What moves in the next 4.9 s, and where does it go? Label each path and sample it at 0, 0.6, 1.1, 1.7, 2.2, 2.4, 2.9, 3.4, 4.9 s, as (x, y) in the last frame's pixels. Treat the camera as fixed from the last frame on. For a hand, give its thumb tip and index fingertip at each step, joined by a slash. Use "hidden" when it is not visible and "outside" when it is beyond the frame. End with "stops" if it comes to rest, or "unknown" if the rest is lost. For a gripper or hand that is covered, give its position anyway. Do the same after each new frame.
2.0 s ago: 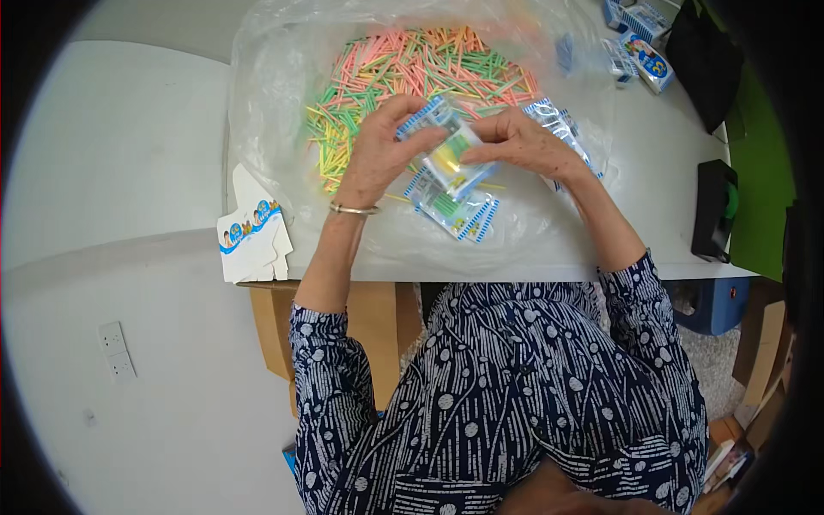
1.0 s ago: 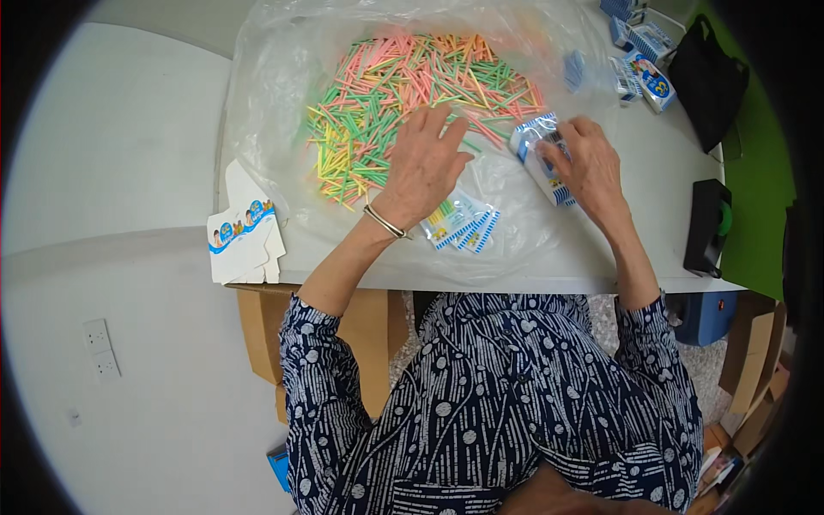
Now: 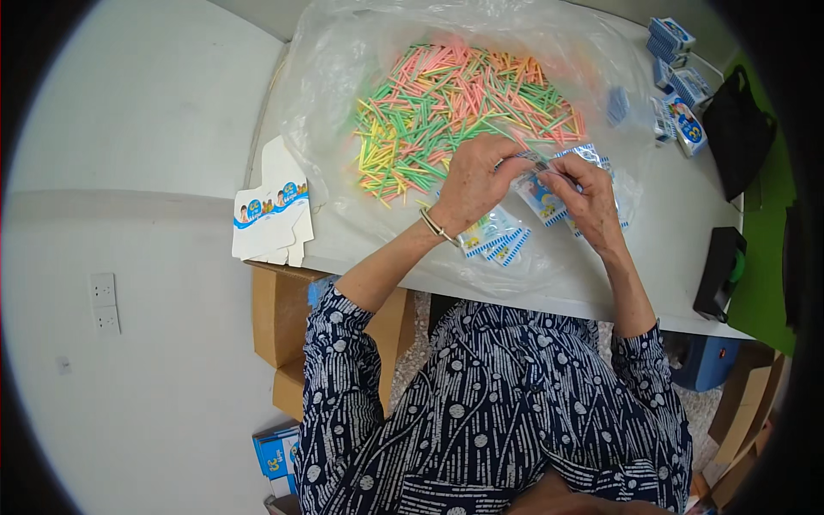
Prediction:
blue-striped clear candy packet: (543, 185) (533, 178) (522, 181) (516, 166) (495, 90) (478, 69) (507, 64) (504, 120) (499, 140)
bunch of colorful candy sticks: hidden hidden (380, 139) (377, 146) (420, 119) (472, 130) (463, 116) (426, 84) (470, 102)
left hand: (528, 164)/(521, 156) (396, 166)/(388, 135) (386, 172)/(378, 156) (382, 155)/(375, 149) (428, 110)/(441, 124) (472, 107)/(489, 115) (474, 94)/(485, 102) (431, 65)/(458, 70) (470, 95)/(499, 99)
right hand: (548, 177)/(552, 171) (544, 169)/(546, 177) (535, 171)/(541, 181) (527, 155)/(533, 169) (501, 88)/(492, 90) (479, 65)/(467, 65) (509, 58)/(497, 58) (511, 114)/(509, 126) (503, 134)/(489, 134)

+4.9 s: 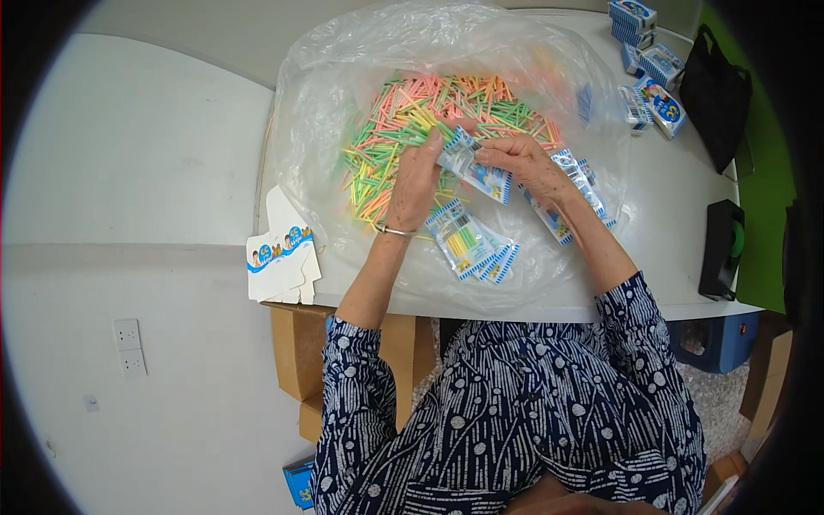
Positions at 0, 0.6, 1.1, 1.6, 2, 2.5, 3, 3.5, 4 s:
blue-striped clear candy packet: (475, 165) (449, 144) (449, 157) (463, 168) (462, 181) (465, 216) (463, 242) (453, 245) (453, 245)
blue-striped clear candy packet: (569, 193) (569, 193) (569, 193) (569, 193) (569, 193) (569, 193) (560, 194) (547, 208) (507, 207)
bunch of colorful candy sticks: (442, 134) (450, 151) (451, 164) (463, 171) (463, 189) (467, 223) (462, 247) hidden hidden
left hand: (438, 128)/(469, 126) (442, 148)/(426, 107) (447, 150)/(436, 115) (457, 160)/(453, 119) (463, 167)/(460, 135) (462, 202)/(466, 169) (475, 214)/(471, 179) (540, 183)/(533, 160) (501, 185)/(502, 173)
right hand: (480, 157)/(469, 159) (460, 135)/(448, 133) (461, 173)/(459, 172) (471, 176)/(472, 183) (468, 184)/(471, 190) (476, 232)/(477, 227) (572, 192)/(583, 185) (570, 190)/(571, 177) (527, 190)/(524, 193)

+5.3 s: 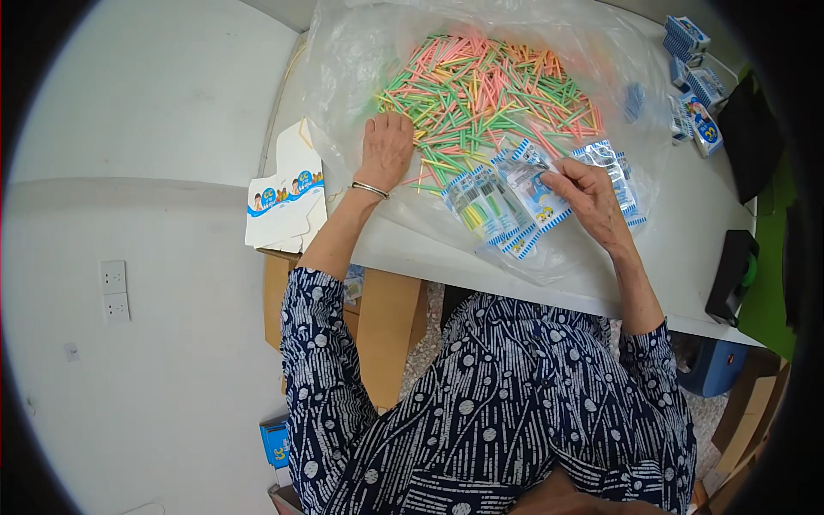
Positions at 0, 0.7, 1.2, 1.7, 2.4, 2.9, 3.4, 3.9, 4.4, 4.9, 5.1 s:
blue-striped clear candy packet: (534, 184) (533, 91) (537, 70) (514, 88) (255, 60) (447, 52) (517, 146) (518, 163) (526, 170) stops
bunch of colorful candy sticks: (394, 121) (424, 101) (482, 107) (485, 127) (468, 122) (452, 108) (436, 79) (454, 95) (469, 111) (477, 122) (475, 122)
left hand: (401, 138)/(403, 129) (435, 98)/(441, 111) (488, 98)/(502, 106) (495, 115)/(507, 128) (480, 111)/(491, 120) (453, 91)/(472, 96) (449, 64)/(469, 71) (465, 76)/(504, 92) (488, 102)/(516, 114) (508, 123)/(531, 130) (506, 124)/(524, 124)
right hand: (547, 179)/(548, 186) (538, 93)/(528, 98) (537, 73)/(525, 70) (514, 84)/(510, 94) (264, 49)/(285, 58) (470, 39)/(476, 60) (526, 145)/(529, 157) (523, 162)/(518, 166) (531, 166)/(523, 171) stops

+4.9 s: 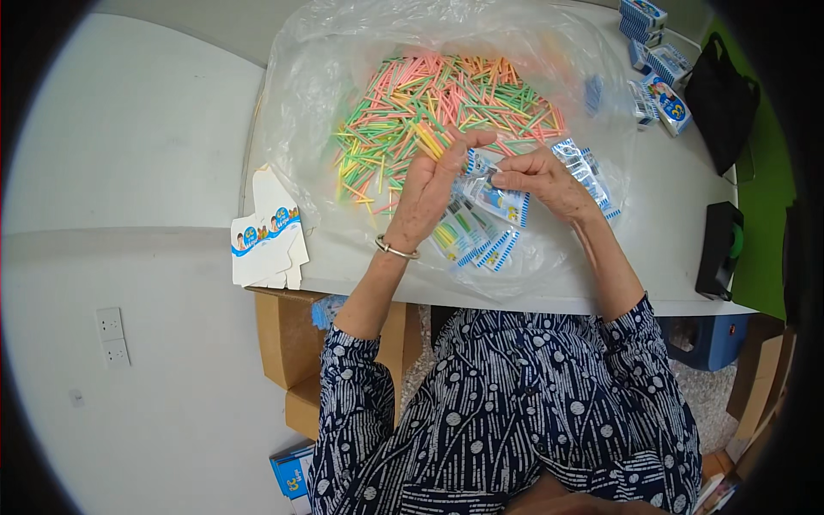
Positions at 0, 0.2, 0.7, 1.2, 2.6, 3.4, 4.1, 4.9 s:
blue-striped clear candy packet: (491, 188) (492, 185) (494, 187) (495, 180) (450, 116) (475, 134) (491, 143) (441, 230)
bunch of colorful candy sticks: (434, 143) (432, 144) (439, 148) (443, 149) (450, 126) (475, 136) (488, 144) (440, 238)
left hand: (463, 140)/(490, 142) (462, 142)/(482, 137) (467, 148)/(481, 150) (467, 148)/(479, 139) (445, 115)/(428, 86) (472, 123)/(455, 85) (478, 130)/(460, 93) (435, 225)/(421, 190)
right hand: (496, 183)/(486, 183) (497, 179)/(486, 178) (498, 181)/(488, 179) (495, 171)/(484, 169) (468, 118)/(455, 113) (472, 150)/(465, 146) (478, 158)/(469, 144) (573, 177)/(587, 161)

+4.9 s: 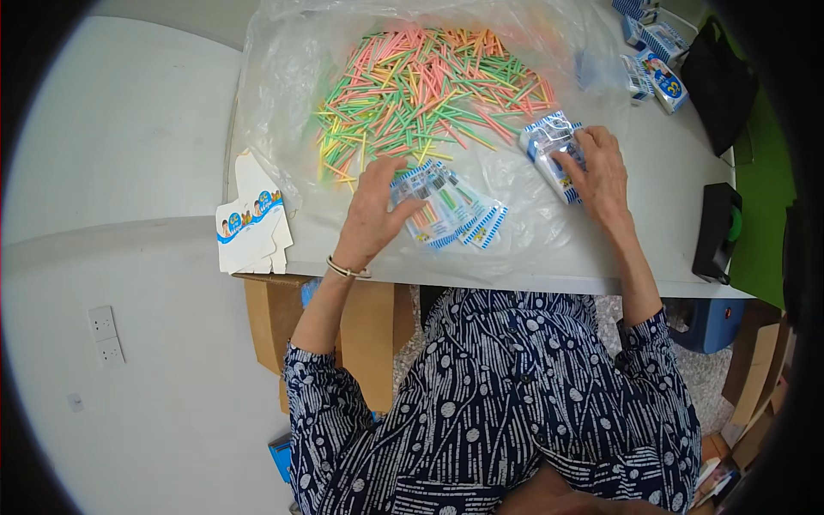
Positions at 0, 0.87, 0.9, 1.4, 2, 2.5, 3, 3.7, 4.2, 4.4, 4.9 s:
blue-striped clear candy packet: (556, 154) (513, 154) (512, 156) (477, 158) (478, 155) (479, 151) (455, 93) (400, 62) (461, 57) stops
bunch of colorful candy sticks: hidden hidden hidden hidden (322, 131) (324, 130) (331, 100) (442, 128) (420, 87) stops
left hand: (420, 202)/(404, 166) (488, 142)/(487, 137) (487, 142)/(485, 136) (439, 134)/(436, 127) (349, 155)/(329, 138) (334, 143)/(333, 135) (341, 99)/(339, 112) (454, 107)/(466, 116) (430, 72)/(437, 70) (444, 75)/(430, 70) (450, 82)/(449, 73)
right hand: (564, 151)/(578, 135) (519, 154)/(520, 138) (518, 155)/(518, 142) (492, 151)/(506, 157) (495, 151)/(510, 158) (496, 146)/(507, 154) (472, 96)/(464, 102) (410, 62)/(404, 69) (461, 69)/(447, 64) (466, 66)/(451, 64) (460, 66)/(441, 62)

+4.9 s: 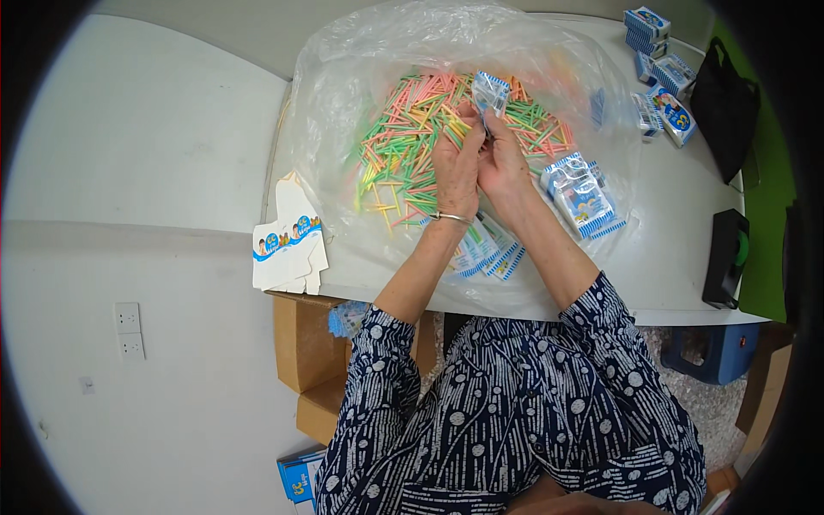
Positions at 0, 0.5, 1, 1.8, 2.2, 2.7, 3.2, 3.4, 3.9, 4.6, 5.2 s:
blue-striped clear candy packet: (489, 102) (481, 98) (488, 139) (500, 164) (499, 173) (482, 165) (472, 168) (476, 179) (480, 191) (464, 212) (473, 233)
bunch of colorful candy sticks: (453, 126) (426, 117) (406, 111) (445, 123) (453, 146) (487, 174) (476, 174) (478, 183) (483, 195) (467, 216) (473, 237)
left hand: (480, 126)/(478, 118) (430, 104)/(442, 106) (419, 103)/(424, 112) (451, 106)/(488, 116) (477, 137)/(492, 130) (469, 160)/(445, 120) (465, 159)/(451, 126) (472, 168)/(462, 141) (482, 178)/(477, 154) (465, 198)/(464, 170) (467, 212)/(456, 178)
right hand: (488, 110)/(471, 106) (489, 97)/(480, 95) (500, 142)/(494, 147) (506, 170)/(495, 173) (506, 171)/(495, 172) (500, 161)/(486, 155) (488, 171)/(476, 169) (485, 186)/(479, 188) (480, 205)/(481, 212) (472, 231)/(471, 231) (580, 182)/(590, 172)

